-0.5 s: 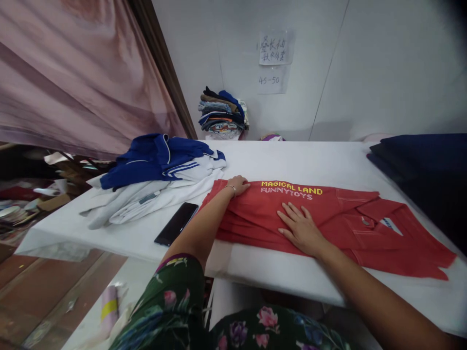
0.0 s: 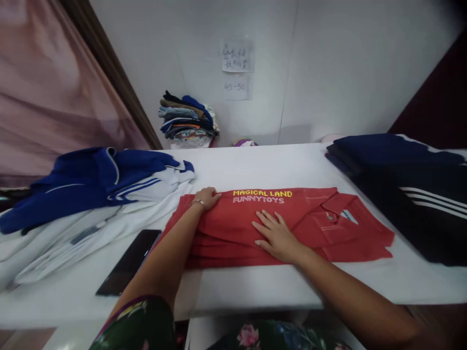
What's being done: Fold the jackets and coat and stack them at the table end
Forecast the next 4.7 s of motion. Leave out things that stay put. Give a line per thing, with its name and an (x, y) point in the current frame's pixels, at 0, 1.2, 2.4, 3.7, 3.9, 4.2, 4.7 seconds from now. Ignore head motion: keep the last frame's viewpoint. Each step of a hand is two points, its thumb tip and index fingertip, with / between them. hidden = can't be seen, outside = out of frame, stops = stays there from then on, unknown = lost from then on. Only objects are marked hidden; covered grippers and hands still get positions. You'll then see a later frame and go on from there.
red jacket with printed lettering: (281, 227) (267, 227) (270, 230) (275, 241) (276, 243) (272, 244) (280, 251)
left hand: (221, 193)/(216, 197) (222, 192)/(216, 196) (237, 205)/(235, 194) (215, 225)/(211, 210) (214, 231)/(212, 215) (197, 260)/(204, 238) (180, 270)/(195, 247)
right hand: (255, 244)/(251, 225) (324, 190)/(323, 188) (291, 192)/(295, 184) (248, 263)/(240, 236) (255, 265)/(244, 241) (316, 261)/(303, 246) (325, 259)/(310, 249)

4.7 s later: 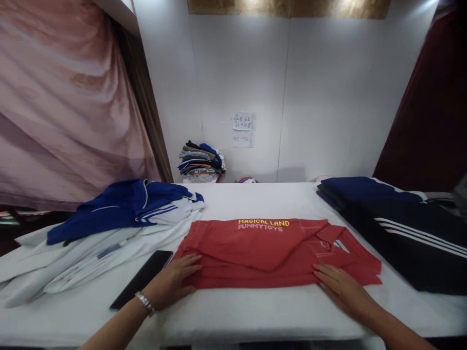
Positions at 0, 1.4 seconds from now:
left hand: (190, 288)/(205, 267) (181, 281)/(204, 260)
right hand: (323, 285)/(309, 275) (344, 287)/(324, 270)

